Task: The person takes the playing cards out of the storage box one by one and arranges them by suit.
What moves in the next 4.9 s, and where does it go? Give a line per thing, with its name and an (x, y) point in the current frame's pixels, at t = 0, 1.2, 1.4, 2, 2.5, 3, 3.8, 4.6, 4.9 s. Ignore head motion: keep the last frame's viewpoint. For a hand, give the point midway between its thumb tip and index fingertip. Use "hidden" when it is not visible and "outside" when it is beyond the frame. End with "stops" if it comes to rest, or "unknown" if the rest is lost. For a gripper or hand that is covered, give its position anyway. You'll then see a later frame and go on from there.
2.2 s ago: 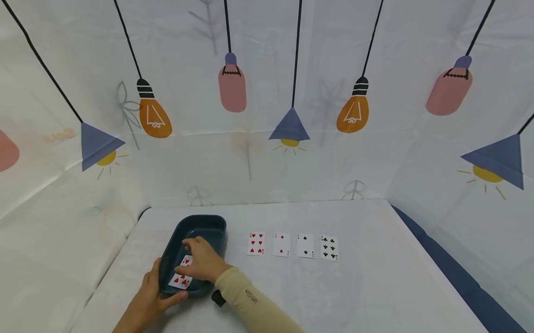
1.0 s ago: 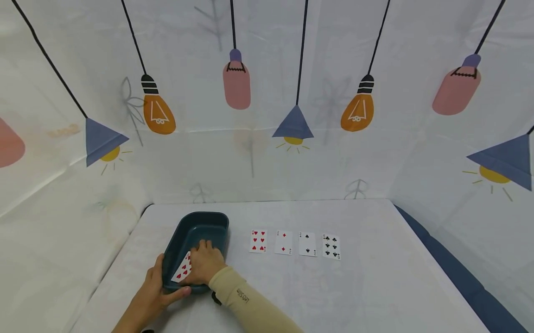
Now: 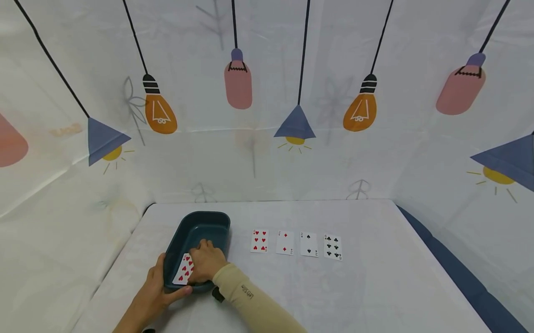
nine of hearts playing card: (185, 269) (180, 261) (180, 261) (188, 257) (192, 256) (197, 258) (213, 256) (232, 258) (238, 264)
right hand: (186, 272) (178, 265) (178, 263) (185, 261) (189, 261) (194, 262) (210, 260) (230, 263) (236, 268)

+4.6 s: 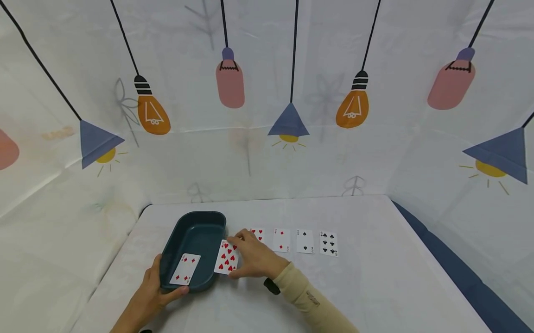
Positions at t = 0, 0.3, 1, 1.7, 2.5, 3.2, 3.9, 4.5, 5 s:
nine of hearts playing card: (227, 257) (233, 263) (248, 271) stops
right hand: (226, 262) (232, 267) (248, 276) (251, 279) (245, 269) (230, 257) (212, 256) (199, 254) (191, 248)

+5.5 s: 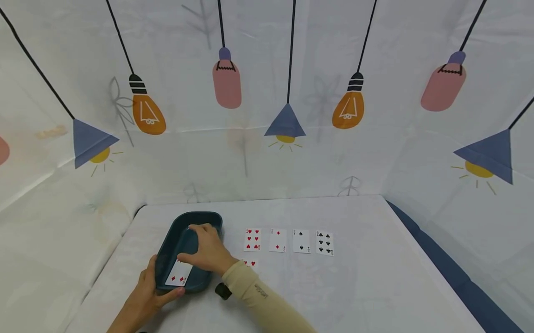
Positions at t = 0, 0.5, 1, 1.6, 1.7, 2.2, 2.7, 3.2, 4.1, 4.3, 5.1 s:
four of diamonds playing card: (179, 271) (179, 271) (179, 271) (178, 270) (177, 270) (178, 270) (178, 268) (174, 265) (176, 264) (179, 262) (197, 260)
right hand: (180, 244) (175, 247) (171, 261) (175, 273) (175, 273) (177, 274) (175, 271) (173, 268) (174, 267) (177, 266) (194, 264)

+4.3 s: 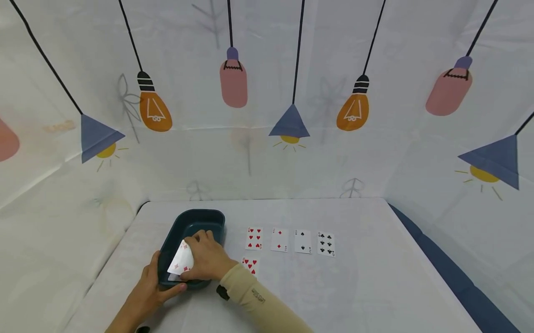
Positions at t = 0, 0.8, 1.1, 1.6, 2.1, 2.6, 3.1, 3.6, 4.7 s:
four of diamonds playing card: (182, 258) (199, 256) (211, 256) (232, 257) (252, 260) (267, 264) (279, 270) stops
right hand: (180, 263) (196, 260) (208, 259) (229, 260) (251, 263) (265, 268) (277, 274) (277, 278) (263, 258)

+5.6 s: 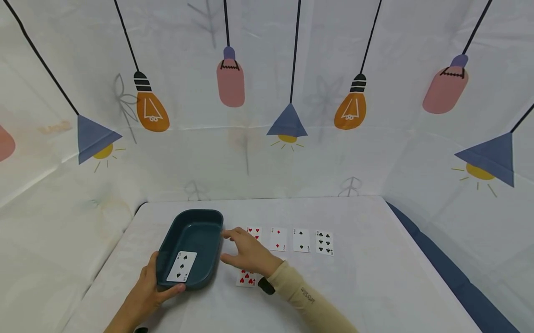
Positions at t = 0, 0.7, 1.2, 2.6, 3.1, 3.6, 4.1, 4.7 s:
right hand: (219, 249) (202, 236) (187, 242) (173, 267) (176, 269) (178, 270) (178, 266) (177, 264)

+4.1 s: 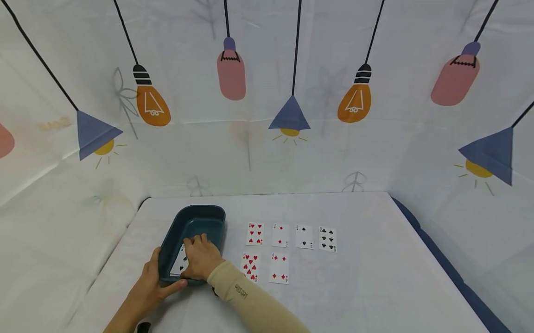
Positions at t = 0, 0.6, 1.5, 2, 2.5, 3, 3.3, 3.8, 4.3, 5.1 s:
three of spades playing card: (182, 261) (179, 257) (180, 252) (180, 252) (185, 251) (187, 251) (188, 251) (197, 250) (208, 250) (242, 254)
right hand: (180, 262) (178, 260) (178, 254) (178, 254) (183, 254) (185, 253) (186, 253) (195, 252) (207, 253) (240, 256)

